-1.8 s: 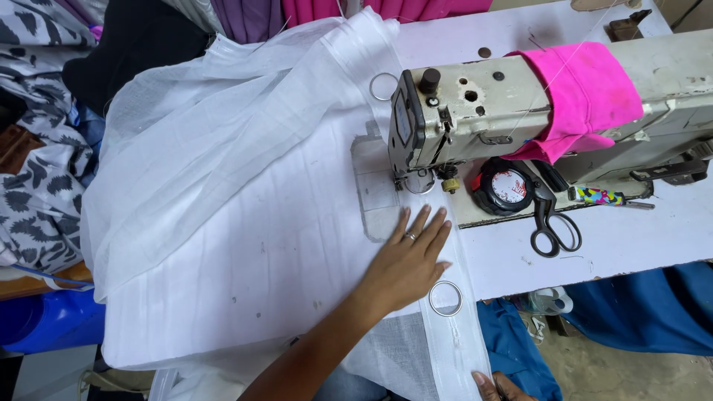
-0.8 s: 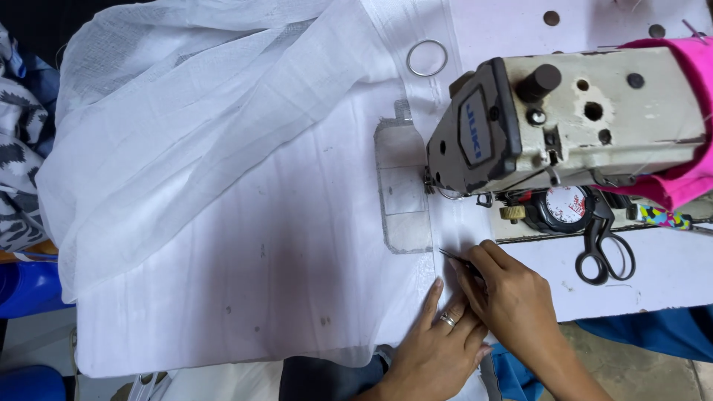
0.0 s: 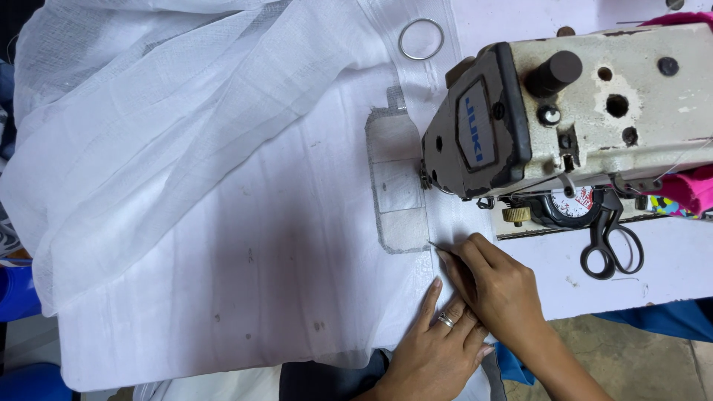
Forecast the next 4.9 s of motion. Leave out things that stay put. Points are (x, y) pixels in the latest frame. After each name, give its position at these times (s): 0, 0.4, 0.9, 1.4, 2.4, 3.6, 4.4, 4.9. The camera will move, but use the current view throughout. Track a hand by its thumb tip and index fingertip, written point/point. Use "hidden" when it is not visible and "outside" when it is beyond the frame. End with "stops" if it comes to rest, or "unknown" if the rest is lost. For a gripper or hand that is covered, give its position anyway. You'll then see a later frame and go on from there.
black thread snips: (455, 256) (460, 260) (457, 257) (461, 254) (459, 258) (462, 259) (466, 246) (487, 243)
sheer white curtain with metal rings: (254, 176) (254, 176) (254, 176) (254, 176) (254, 176) (254, 176) (254, 176) (247, 192)
left hand: (490, 346)/(485, 318) (492, 347)/(490, 319) (491, 347)/(485, 325) (485, 345)/(479, 329) (488, 342)/(482, 329) (490, 341)/(486, 332) (465, 317)/(472, 306) (447, 304)/(445, 277)
right hand: (446, 255)/(456, 259) (451, 262)/(456, 258) (450, 262)/(460, 260) (447, 251)/(453, 249) (448, 261)/(459, 260) (450, 260)/(465, 265) (450, 240)/(467, 243) (460, 242)/(455, 232)

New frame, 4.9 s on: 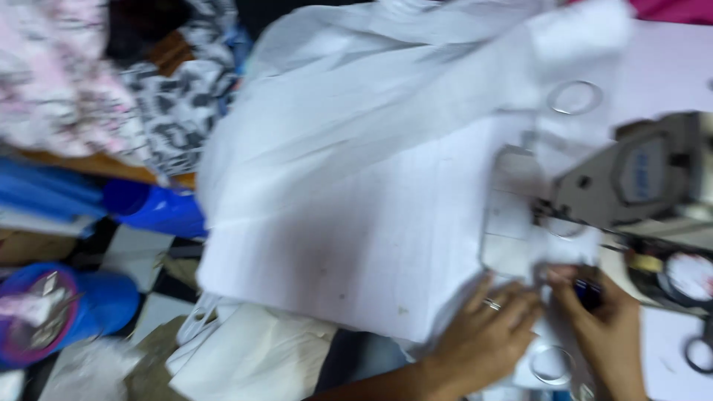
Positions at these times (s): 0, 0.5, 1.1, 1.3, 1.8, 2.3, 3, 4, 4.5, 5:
black thread snips: (586, 292) (570, 287) (553, 279) (555, 279) (563, 283) (557, 277) (585, 282) (575, 271) (551, 270) (558, 274)
left hand: (535, 331)/(541, 305) (535, 334)/(536, 306) (532, 333)/(530, 311) (531, 332)/(529, 311) (532, 331)/(533, 309) (524, 333)/(530, 314) (538, 337)/(534, 296) (536, 333)/(531, 302) (531, 330)/(527, 296) (533, 324)/(520, 264)
right hand: (557, 283)/(553, 272) (531, 284)/(543, 278) (536, 274)/(550, 280) (538, 273)/(562, 287) (533, 279)/(547, 277) (538, 275)/(560, 272) (562, 276)/(560, 267) (554, 267)/(557, 257) (538, 276)/(556, 268) (541, 274)/(552, 258)

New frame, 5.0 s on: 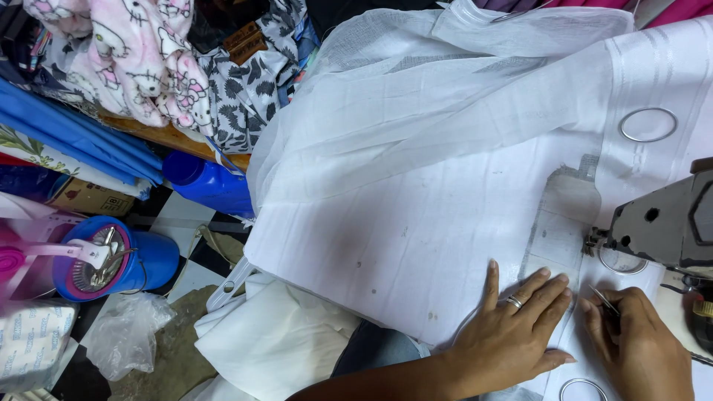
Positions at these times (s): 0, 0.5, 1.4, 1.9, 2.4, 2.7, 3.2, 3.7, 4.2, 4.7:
black thread snips: (608, 312) (610, 332) (615, 322) (599, 311) (597, 325) (635, 331) (603, 319) (617, 320) (601, 323) (628, 326)
left hand: (575, 358)/(569, 293) (569, 359)/(568, 295) (578, 363)/(571, 297) (574, 359)/(567, 292) (575, 362)/(569, 296) (580, 358)/(573, 292) (580, 359)/(576, 293) (570, 369)/(582, 319) (570, 361)/(574, 318) (568, 366)/(581, 310)
right hand: (589, 309)/(603, 294) (585, 334)/(593, 327) (585, 318)/(597, 311) (582, 308)/(602, 301) (579, 324)/(589, 310) (597, 322)/(597, 305) (580, 310)/(597, 314) (603, 326)/(619, 326) (593, 321)/(603, 319) (608, 314)/(614, 317)

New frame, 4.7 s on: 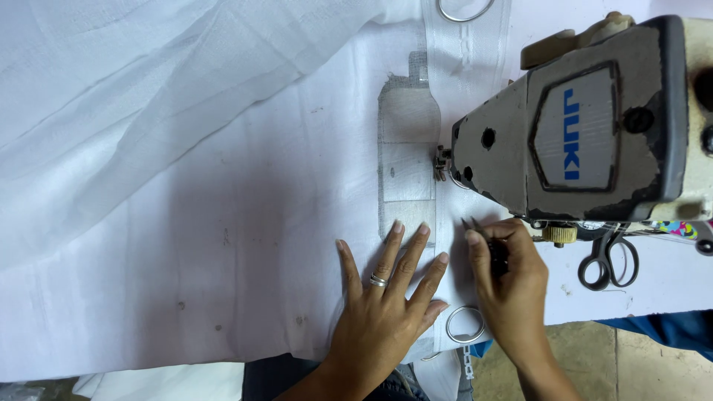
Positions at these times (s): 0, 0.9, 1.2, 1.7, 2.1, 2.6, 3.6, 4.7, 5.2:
black thread snips: (491, 244) (535, 234) (477, 246) (480, 245) (461, 238) (472, 245) (479, 200) hidden (478, 250)
sheer white curtain with metal rings: (243, 154) (243, 154) (243, 154) (247, 159) (247, 161) (246, 164) (246, 151) (259, 143) (261, 145)
left hand: (451, 304)/(448, 252) (450, 309)/(448, 256) (440, 312)/(430, 273) (403, 249)/(423, 231) (410, 250)/(424, 240) (409, 253)/(418, 237) (416, 260)/(439, 222) (421, 285)/(448, 225) (420, 285)/(444, 226)
right hand: (473, 238)/(479, 238) (517, 207)/(525, 245) (426, 258)/(461, 236) (446, 243)/(470, 237) (445, 228)/(460, 243) (457, 233)/(468, 247) (505, 208)/(476, 187) (485, 243)/(472, 229) (465, 254)/(479, 257)

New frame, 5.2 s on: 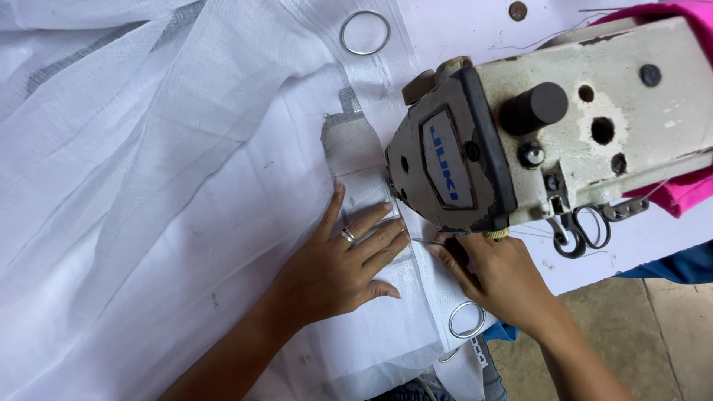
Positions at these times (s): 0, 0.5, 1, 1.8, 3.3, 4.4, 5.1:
black thread snips: (451, 247) (446, 248) (443, 249) (481, 245) (460, 292) (455, 268) (446, 270)
left hand: (401, 295)/(408, 236) (399, 284)/(408, 236) (399, 283)/(409, 240) (398, 286)/(408, 244) (402, 310)/(411, 240) (416, 355)/(434, 307) (416, 369)/(432, 308)
right hand: (440, 254)/(455, 253) (439, 255)/(445, 247) (442, 257)/(443, 241) (454, 233)/(451, 230) (435, 290)/(447, 281) (448, 270)/(458, 264) (444, 270)/(447, 265)

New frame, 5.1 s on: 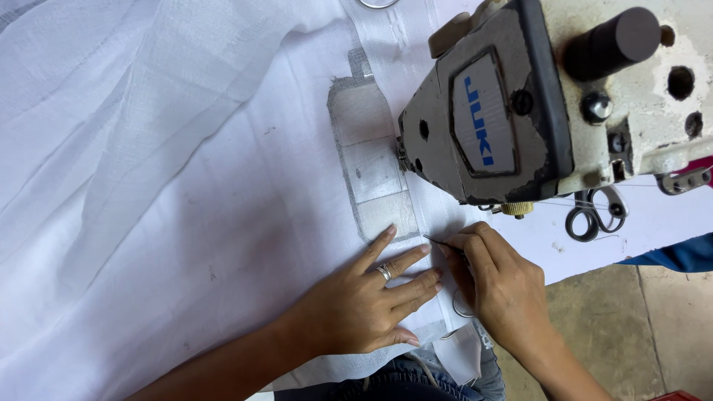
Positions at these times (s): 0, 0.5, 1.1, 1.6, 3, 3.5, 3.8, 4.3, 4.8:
black thread snips: (452, 250) (464, 242) (457, 252) (454, 253) (461, 250) (452, 249) (447, 247) (485, 250) (459, 261)

